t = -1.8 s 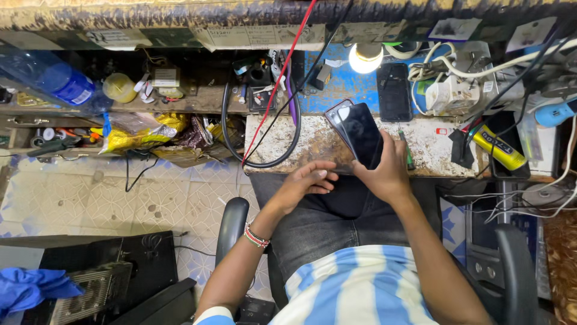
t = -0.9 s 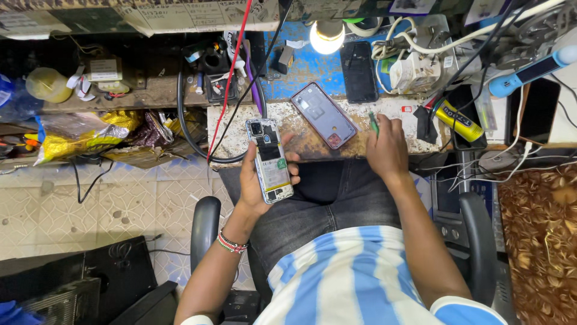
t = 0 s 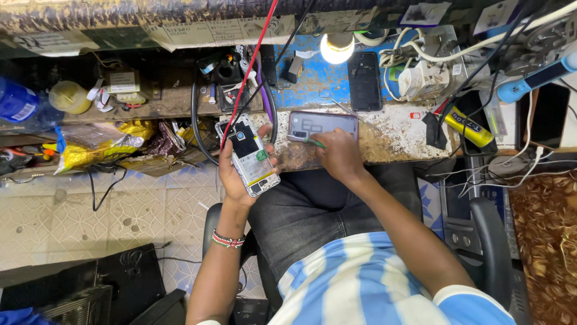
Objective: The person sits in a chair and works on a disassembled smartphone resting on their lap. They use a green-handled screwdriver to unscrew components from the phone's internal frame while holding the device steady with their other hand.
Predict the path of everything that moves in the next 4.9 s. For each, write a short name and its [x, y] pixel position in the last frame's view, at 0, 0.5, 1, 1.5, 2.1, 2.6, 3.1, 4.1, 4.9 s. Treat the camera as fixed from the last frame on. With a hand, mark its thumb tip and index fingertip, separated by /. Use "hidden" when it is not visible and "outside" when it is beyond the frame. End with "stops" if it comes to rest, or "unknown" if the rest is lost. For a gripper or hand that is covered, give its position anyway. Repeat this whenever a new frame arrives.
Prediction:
opened smartphone body: [248, 156] [258, 159] [270, 162] [279, 173] [288, 184] [294, 189] [297, 191] stops
purple phone back cover: [323, 127] [316, 143] stops
green-handled screwdriver: [312, 142] [330, 159] [335, 144] [334, 166] [314, 191] [316, 184] [316, 180] stops
left hand: [227, 143]/[267, 127] [240, 144]/[277, 131] [253, 146]/[290, 142] [254, 148]/[302, 152] [264, 152]/[308, 157] [268, 156]/[318, 160] [277, 156]/[322, 164] [286, 159]/[319, 155] [284, 159]/[315, 153]
right hand: [317, 148]/[312, 142] [332, 163]/[324, 155] [335, 146]/[329, 134] [347, 175]/[346, 168] [334, 190]/[329, 184] [330, 186]/[330, 177] [328, 182]/[325, 171] [335, 171]/[349, 186] [328, 176]/[326, 174]

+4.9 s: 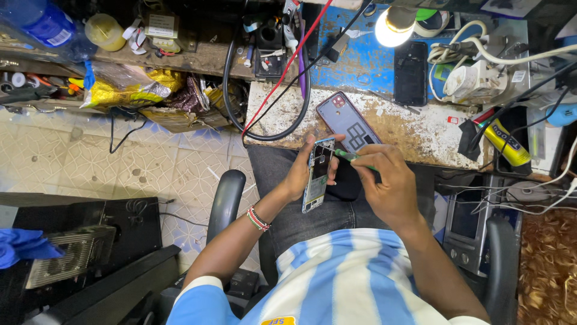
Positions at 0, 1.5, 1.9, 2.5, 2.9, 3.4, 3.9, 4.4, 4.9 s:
opened smartphone body: [318, 175] [316, 167] [315, 167] [315, 169] [316, 169] [325, 159] stops
green-handled screwdriver: [348, 157] [350, 147] [349, 146] [352, 147] [352, 149] [374, 146] [388, 148] [383, 153] [378, 152]
left hand: [312, 136]/[342, 137] [308, 126]/[338, 132] [305, 126]/[337, 133] [307, 127]/[340, 135] [304, 126]/[340, 136] [308, 117]/[353, 125] [305, 117]/[348, 121] [307, 118]/[353, 128] [308, 119]/[353, 132]
right hand: [357, 160]/[356, 158] [365, 153]/[364, 144] [356, 151]/[358, 140] [363, 151]/[363, 140] [362, 153]/[361, 147] [379, 149]/[379, 144] [401, 150]/[397, 144] [393, 155]/[389, 149] [383, 156]/[381, 149]

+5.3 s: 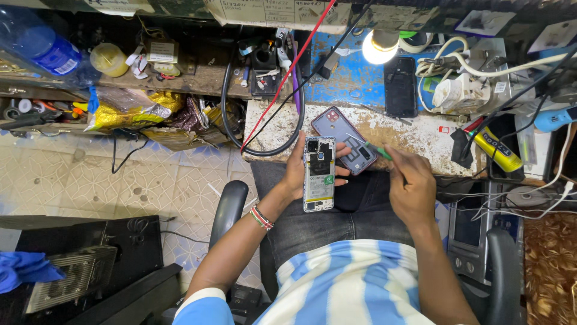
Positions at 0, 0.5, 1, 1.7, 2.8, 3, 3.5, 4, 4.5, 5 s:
opened smartphone body: [319, 173] [317, 172] [307, 171] [316, 181] stops
green-handled screwdriver: [374, 149] [365, 155] [373, 164] [354, 168] [355, 169] [356, 169] [352, 170] [356, 166] [350, 164] [353, 162]
left hand: [300, 132]/[345, 144] [299, 132]/[342, 141] [287, 130]/[334, 135] [302, 141]/[339, 140] [306, 142]/[341, 142] [306, 142]/[341, 141] [314, 148]/[337, 143] [312, 146]/[338, 144] [307, 145]/[336, 142] [309, 142]/[339, 144]
right hand: [394, 160]/[385, 143] [372, 161]/[374, 154] [374, 168]/[380, 154] [362, 174]/[362, 164] [363, 174]/[363, 166] [362, 173]/[364, 167] [365, 177]/[358, 179] [373, 166]/[369, 155] [362, 166]/[363, 158] [359, 164]/[361, 154]

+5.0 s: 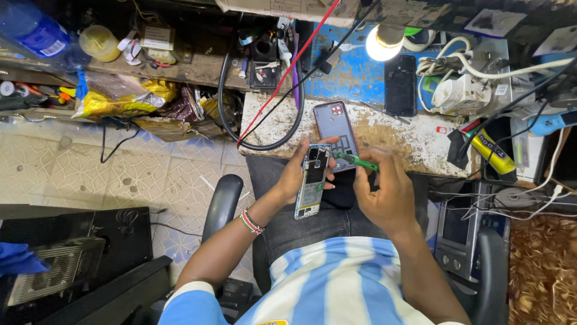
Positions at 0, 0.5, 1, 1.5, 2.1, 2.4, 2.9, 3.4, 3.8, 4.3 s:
green-handled screwdriver: [352, 160] [358, 159] [362, 161] [349, 163] [349, 165] [348, 163] [350, 171] [351, 166] stops
right hand: [359, 161]/[361, 152] [366, 161]/[364, 154] [371, 164]/[369, 159] [357, 167]/[353, 160] [357, 167]/[354, 160] [360, 163]/[360, 161] [346, 175]/[353, 172] [355, 173]/[357, 163] [366, 168]/[361, 163] [355, 167]/[360, 157]

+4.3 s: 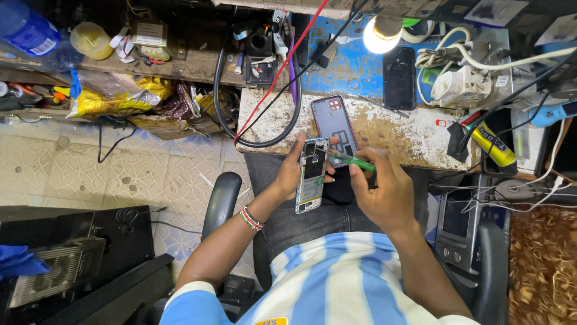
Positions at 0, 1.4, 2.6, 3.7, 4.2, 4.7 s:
green-handled screwdriver: [348, 160] [359, 151] [333, 165] [338, 169] stops
right hand: [354, 164]/[359, 153] [368, 158]/[367, 153] [344, 171]/[340, 163] [345, 169]/[348, 168] [341, 178]/[347, 164] [350, 176]/[349, 168]

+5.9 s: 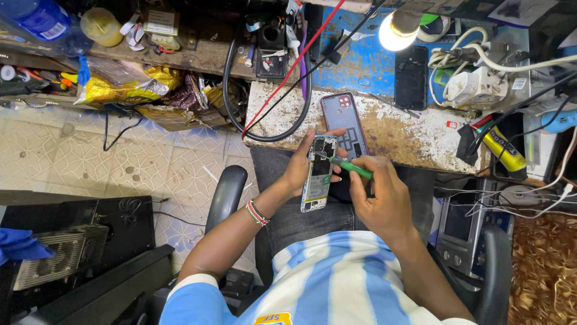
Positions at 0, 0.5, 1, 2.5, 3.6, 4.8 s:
green-handled screwdriver: [345, 165] [345, 164] [368, 150] [363, 158] [367, 166] [363, 159]
right hand: [354, 170]/[355, 161] [356, 168]/[353, 161] [375, 153]/[373, 149] [373, 161]/[373, 157] [373, 164]/[378, 182] [366, 167]/[374, 156]

